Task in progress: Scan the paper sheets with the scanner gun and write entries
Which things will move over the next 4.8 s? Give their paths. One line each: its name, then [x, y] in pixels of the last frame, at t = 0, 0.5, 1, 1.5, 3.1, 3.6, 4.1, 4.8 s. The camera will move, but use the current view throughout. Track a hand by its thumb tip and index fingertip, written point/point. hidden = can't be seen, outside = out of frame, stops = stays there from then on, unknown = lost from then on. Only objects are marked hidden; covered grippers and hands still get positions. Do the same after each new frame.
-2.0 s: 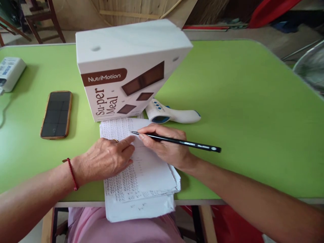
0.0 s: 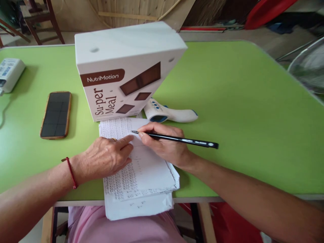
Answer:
white NutriMotion Super Meal box: [127, 74] [127, 74] [127, 74] [127, 74] [121, 76] [116, 61] [130, 87] [131, 86]
white and blue scanner gun: [169, 114] [169, 114] [169, 114] [169, 114] [169, 114] [165, 127] [158, 150] [155, 149]
black pen: [175, 138] [178, 137] [179, 137] [179, 137] [157, 192] stops
left hand: [129, 157]/[125, 149] [129, 156]/[125, 149] [128, 157]/[125, 149] [128, 157]/[126, 149] [112, 112]/[97, 88] [110, 108]/[102, 95] [119, 115]/[107, 104] [121, 120]/[110, 106]
right hand: [141, 132]/[138, 136] [142, 132]/[141, 136] [143, 131]/[142, 135] [143, 131]/[141, 135] [169, 121]/[161, 103] unknown

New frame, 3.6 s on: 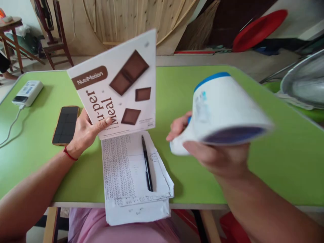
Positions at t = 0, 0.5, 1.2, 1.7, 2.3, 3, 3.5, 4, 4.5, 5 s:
white NutriMotion Super Meal box: [116, 88] [128, 105] [128, 104] [128, 104] [129, 105] [130, 104] [119, 97] [124, 94] stops
white and blue scanner gun: [155, 134] [146, 150] [145, 150] [146, 150] [147, 152] [177, 144] [164, 124] [161, 127] stops
black pen: [147, 163] [147, 163] [147, 163] [147, 163] [147, 163] [147, 163] [147, 163] [147, 163] [137, 165] [183, 148]
left hand: [112, 119]/[106, 109] [119, 126]/[110, 116] [122, 129]/[113, 118] [122, 130]/[115, 119] [121, 131]/[113, 118] [119, 128]/[112, 115] [108, 120]/[102, 105] [96, 118]/[86, 97] [133, 165]/[131, 164] [133, 170]/[128, 161]

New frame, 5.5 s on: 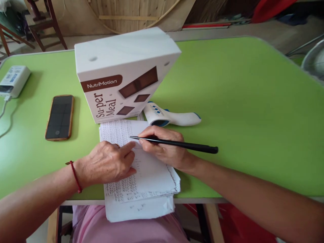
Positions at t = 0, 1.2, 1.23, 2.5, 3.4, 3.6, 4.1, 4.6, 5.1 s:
black pen: [174, 143] [173, 143] [173, 143] [178, 140] [178, 140] [176, 140] [176, 140] [161, 157] [156, 154]
left hand: [133, 166]/[125, 158] [131, 164]/[123, 157] [131, 164]/[123, 157] [130, 163]/[122, 155] [130, 163]/[123, 155] [130, 162]/[122, 156] [130, 163]/[122, 155] [111, 124]/[96, 124] [112, 114]/[98, 91]
right hand: [139, 139]/[140, 143] [141, 137]/[142, 142] [141, 137]/[142, 142] [144, 136]/[145, 141] [143, 135]/[145, 141] [143, 135]/[144, 141] [143, 136]/[144, 141] [157, 135]/[142, 134] [144, 151]/[141, 138]

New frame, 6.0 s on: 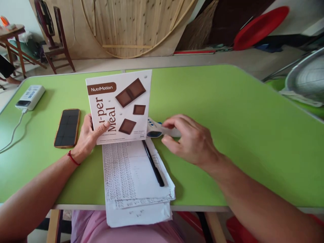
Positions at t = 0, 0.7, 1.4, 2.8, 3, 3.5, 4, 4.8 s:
white NutriMotion Super Meal box: [119, 107] [119, 107] [120, 109] [122, 110] [121, 109] [114, 101] [119, 98] [119, 98]
white and blue scanner gun: [162, 130] [168, 140] [139, 151] [142, 153] [143, 154] [163, 126] [159, 128] [163, 129]
black pen: [152, 161] [152, 161] [152, 161] [152, 161] [152, 161] [152, 161] [152, 161] [140, 166]
left hand: [107, 125]/[101, 114] [112, 124]/[104, 116] [112, 125]/[104, 116] [114, 132]/[104, 118] [113, 130]/[106, 117] [106, 124]/[99, 108] unknown
right hand: [164, 133]/[158, 129] [156, 154]/[148, 143] [139, 175]/[131, 160] [136, 172]/[133, 160] [140, 174]/[134, 156] [161, 136]/[158, 120] [159, 137]/[152, 123] [151, 146]/[145, 152]

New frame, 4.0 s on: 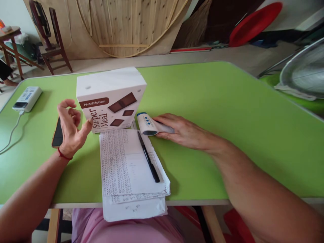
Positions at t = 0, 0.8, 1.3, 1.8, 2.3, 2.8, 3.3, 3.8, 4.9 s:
black pen: [148, 157] [137, 163] [165, 147] [163, 149] [163, 149] [164, 148] [165, 147] stops
right hand: [154, 135]/[148, 121] [146, 143]/[141, 149] [136, 144]/[141, 150] [135, 145]/[139, 150] [137, 145]/[140, 150] [138, 144]/[141, 149] stops

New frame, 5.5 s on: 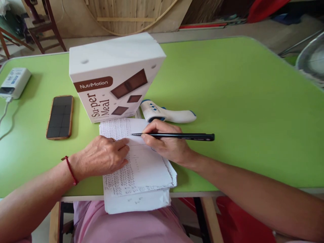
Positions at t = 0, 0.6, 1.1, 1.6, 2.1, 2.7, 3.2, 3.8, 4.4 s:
white NutriMotion Super Meal box: [115, 79] [115, 79] [115, 79] [114, 82] [111, 74] [124, 90] stops
white and blue scanner gun: [166, 114] [166, 114] [166, 114] [166, 114] [161, 110] [143, 145] [148, 141] stops
black pen: [173, 136] [173, 136] [161, 152] [145, 150] [145, 150] [145, 150] hidden hidden hidden
left hand: [126, 155]/[120, 152] [125, 155]/[120, 152] [129, 154]/[126, 150] [108, 115]/[89, 87] [105, 109]/[92, 97] [113, 115]/[105, 106] [115, 118]/[106, 105] stops
right hand: [142, 133]/[147, 139] [142, 134]/[146, 139] [153, 133]/[139, 133] [164, 127]/[149, 125] [162, 120]/[158, 109] [141, 170]/[137, 147] [147, 163]/[140, 154] stops

